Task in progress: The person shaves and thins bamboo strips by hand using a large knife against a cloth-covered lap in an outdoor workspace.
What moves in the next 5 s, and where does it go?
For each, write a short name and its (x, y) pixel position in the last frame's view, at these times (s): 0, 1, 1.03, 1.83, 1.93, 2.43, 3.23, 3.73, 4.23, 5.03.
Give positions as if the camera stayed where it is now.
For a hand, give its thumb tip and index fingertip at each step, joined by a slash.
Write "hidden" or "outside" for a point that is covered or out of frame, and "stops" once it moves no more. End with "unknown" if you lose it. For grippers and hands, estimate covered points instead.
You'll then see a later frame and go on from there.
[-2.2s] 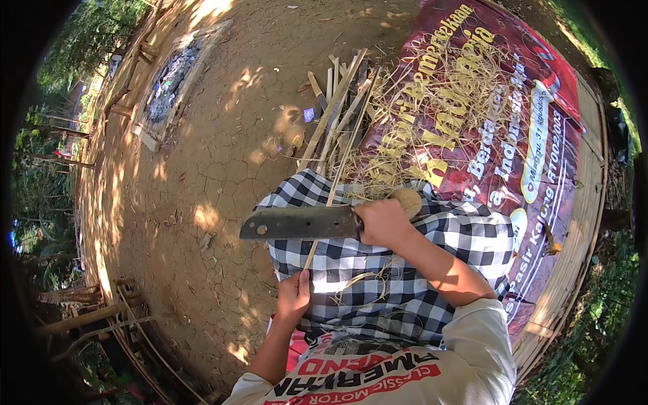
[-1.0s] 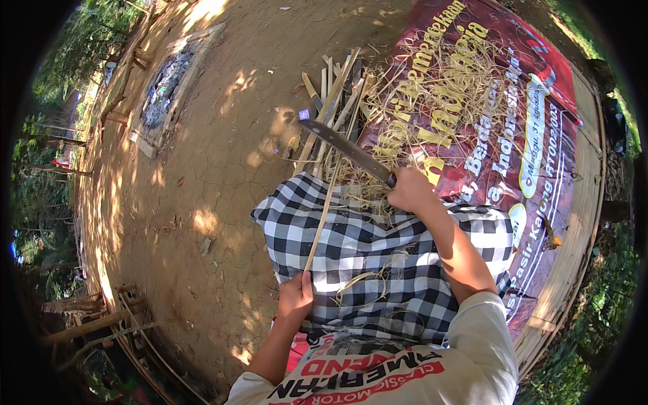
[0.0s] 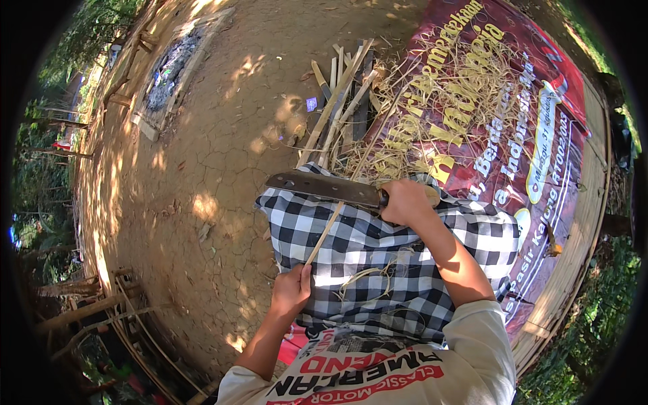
large knife with wooden handle: (349, 191) (348, 183) (361, 169) (375, 159) (369, 162) (356, 177) (408, 138) (345, 220) (362, 187) (394, 135)
thin shaved bamboo strip: (355, 174) (351, 168) (349, 173) (351, 171) (348, 170) (347, 172) (344, 178) (335, 189) (331, 206) (341, 192)
left hand: (308, 267)/(305, 277) (304, 270)/(301, 280) (303, 271)/(301, 281) (304, 270)/(301, 280) (304, 269)/(300, 280) (303, 270)/(300, 280) (303, 268)/(300, 279) (294, 309)/(296, 317) (301, 310)/(303, 319) (301, 309)/(303, 315)
right hand: (389, 206)/(386, 196) (388, 194)/(386, 185) (391, 189)/(391, 181) (402, 185)/(404, 176) (398, 190)/(400, 182) (391, 192)/(392, 183) (420, 167)/(424, 163) (380, 235)/(383, 223) (396, 202)/(400, 193) (417, 172)/(420, 168)

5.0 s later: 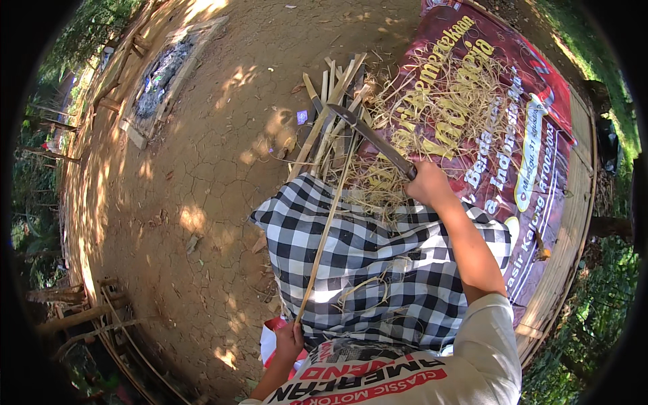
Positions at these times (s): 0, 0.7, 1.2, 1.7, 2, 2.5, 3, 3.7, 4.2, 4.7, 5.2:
large knife with wooden handle: (387, 150) (322, 270) (327, 266) (386, 166) (318, 249) (341, 216) (327, 245) (413, 156) (326, 245) (438, 138) (326, 242)
thin shaved bamboo strip: (334, 206) (330, 231) (335, 234) (340, 225) (333, 227) (327, 240) (322, 256) (332, 249) (320, 262) (324, 254) (309, 264)
left hand: (297, 323)/(299, 328) (291, 346)/(294, 353) (296, 342)/(299, 348) (300, 342)/(304, 344) (297, 346)/(302, 345) (296, 353)/(299, 360) stops
right hand: (409, 185)/(412, 181) (362, 272)/(360, 262) (367, 269)/(368, 256) (423, 203)/(427, 194) (356, 251)/(360, 243) (379, 235)/(385, 227) (366, 251)/(368, 239) (440, 195)/(445, 187) (366, 253)/(368, 242) (456, 173)/(459, 173) (367, 246)/(367, 238)

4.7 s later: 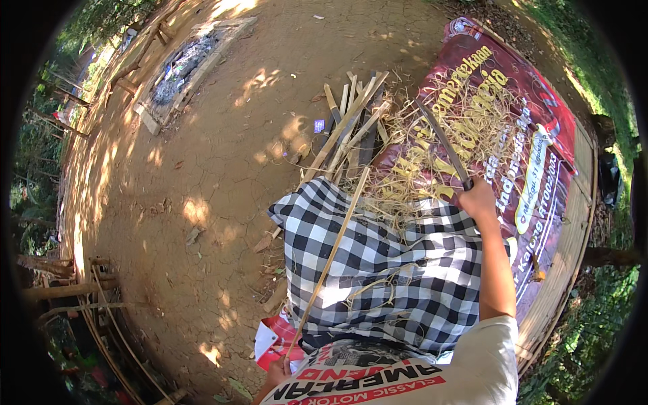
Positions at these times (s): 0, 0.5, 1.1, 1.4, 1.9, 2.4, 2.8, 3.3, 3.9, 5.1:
large knife with wooden handle: (453, 157) (341, 241) (433, 166) (337, 233) (397, 153) (365, 177) (380, 174) (392, 173) (444, 172) (466, 180)
thin shaved bamboo strip: (330, 258) (314, 266) (322, 259) (303, 260) (296, 257) (292, 249) (328, 219) (342, 220) (374, 221) (374, 223)
left hand: (288, 359)/(288, 364) (288, 354)/(288, 361) (286, 354)/(285, 360) (281, 353)/(280, 359) (273, 352)/(273, 360) (267, 355)/(267, 363) (284, 325)/(282, 335) (287, 303)/(282, 312) (296, 287)/(287, 296) (296, 285)/(286, 292)
right hand: (466, 191)/(469, 191) (379, 249)/(380, 242) (454, 205)/(456, 199) (373, 241)/(372, 233) (413, 190)/(415, 187) (384, 215)/(388, 210) (392, 218)/(393, 214) (403, 203)/(402, 204) (449, 209)/(453, 205) (464, 221)/(464, 219)

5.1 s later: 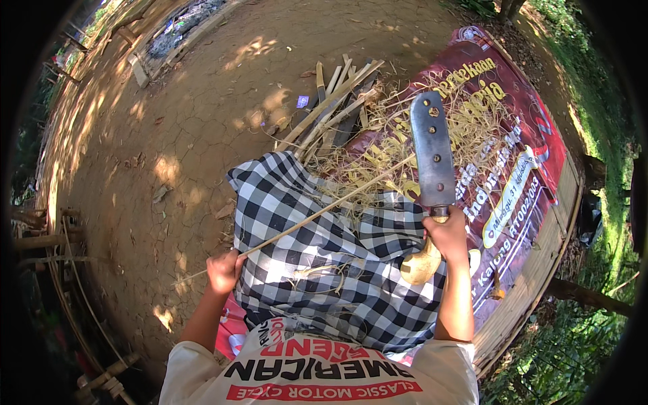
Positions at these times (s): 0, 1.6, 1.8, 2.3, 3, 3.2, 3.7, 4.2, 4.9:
large knife with wooden handle: (435, 178) (394, 196) (327, 235) (423, 184) (414, 176) (423, 173) (427, 187) (402, 203) (427, 191)
thin shaved bamboo strip: (332, 206) (325, 203) (333, 199) (336, 200) (337, 195) (336, 196) (342, 210) (344, 219) (339, 214)
left hand: (244, 256)/(234, 262) (245, 257)/(236, 264) (244, 257)/(236, 264) (243, 259)/(234, 266) (239, 268)/(233, 274) (240, 271)/(234, 277) (239, 269)/(231, 277) (238, 266)/(232, 271) (240, 267)/(236, 268)
right hand: (425, 220)/(427, 218) (386, 242)/(391, 237) (351, 272)/(357, 260) (405, 230)/(414, 228) (411, 226)/(422, 216) (413, 224)/(423, 218) (415, 233)/(420, 231) (400, 246)/(404, 246) (406, 239)/(409, 241)

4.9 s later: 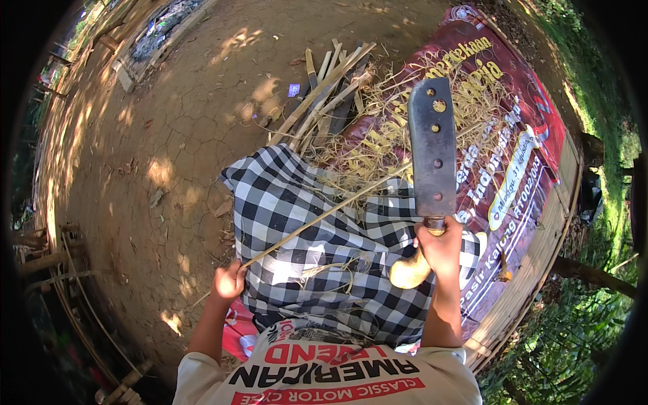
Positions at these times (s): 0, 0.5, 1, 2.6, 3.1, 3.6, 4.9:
large knife with wooden handle: (434, 177) (386, 187) (339, 209) (414, 209) (465, 206) (472, 214) (468, 214)
thin shaved bamboo strip: (341, 205) (340, 192) (345, 184) (342, 175) (386, 110) (402, 131) (448, 137)
left hand: (243, 268)/(240, 268) (244, 267)/(241, 269) (244, 267)/(241, 271) (257, 253)/(254, 260) (286, 205)/(274, 205) (313, 209)/(301, 203) (439, 136)/(444, 121)
right hand: (414, 229)/(418, 230) (384, 237)/(391, 233) (360, 248)/(369, 242) (395, 250)/(399, 247) (438, 223)/(443, 221) (445, 226)/(447, 224) (442, 235)/(448, 234)

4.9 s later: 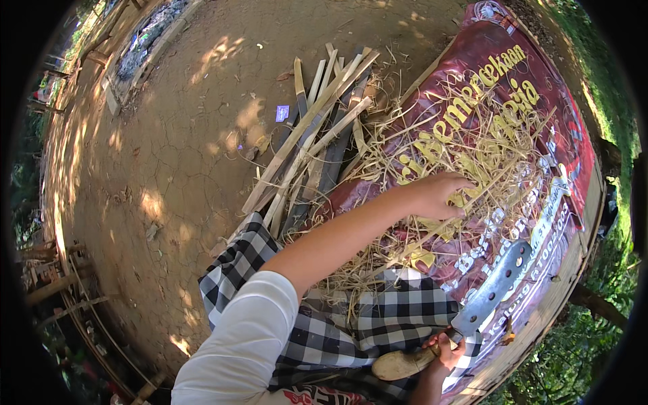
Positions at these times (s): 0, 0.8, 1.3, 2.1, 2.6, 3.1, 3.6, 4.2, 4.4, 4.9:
large knife with wooden handle: (476, 308) (471, 295) (468, 294) (464, 298) (463, 298) (463, 297) (461, 295) (440, 289) (414, 294) (436, 313)
thin shaved bamboo strip: (469, 204) (460, 216) (460, 216) (460, 216) (460, 216) (460, 216) (460, 216) hidden hidden hidden
long curved tan bamboo slat: (299, 131) (301, 124) (279, 129) (243, 134) stops
dark gray bamboo slat: (326, 109) (326, 109) (326, 109) (302, 117) (258, 177) stops
narrow pale bamboo slat: (301, 158) (301, 158) (301, 158) (301, 158) (294, 123) (258, 141) stops
wide pale bamboo slat: (312, 152) (312, 152) (312, 152) (312, 152) (312, 152) (312, 152) (242, 141) (211, 145) (273, 206) (420, 363)
left hand: (457, 212)/(466, 185) (267, 202)/(257, 188) (237, 203)/(232, 206) (276, 184)/(270, 173) (293, 174)/(287, 169) (272, 191)/(270, 188) (235, 206)/(211, 190) (163, 214)/(161, 201) (174, 222)/(180, 229) (250, 333)/(239, 336)
right hand: (441, 334)/(449, 327) (441, 325)/(446, 320) (438, 323)/(443, 319) (438, 324)/(443, 320) (438, 329)/(444, 327) (438, 330)/(444, 327) (434, 328)/(441, 326) (407, 324)/(413, 320) (381, 333)/(389, 331) (368, 339)/(382, 329)

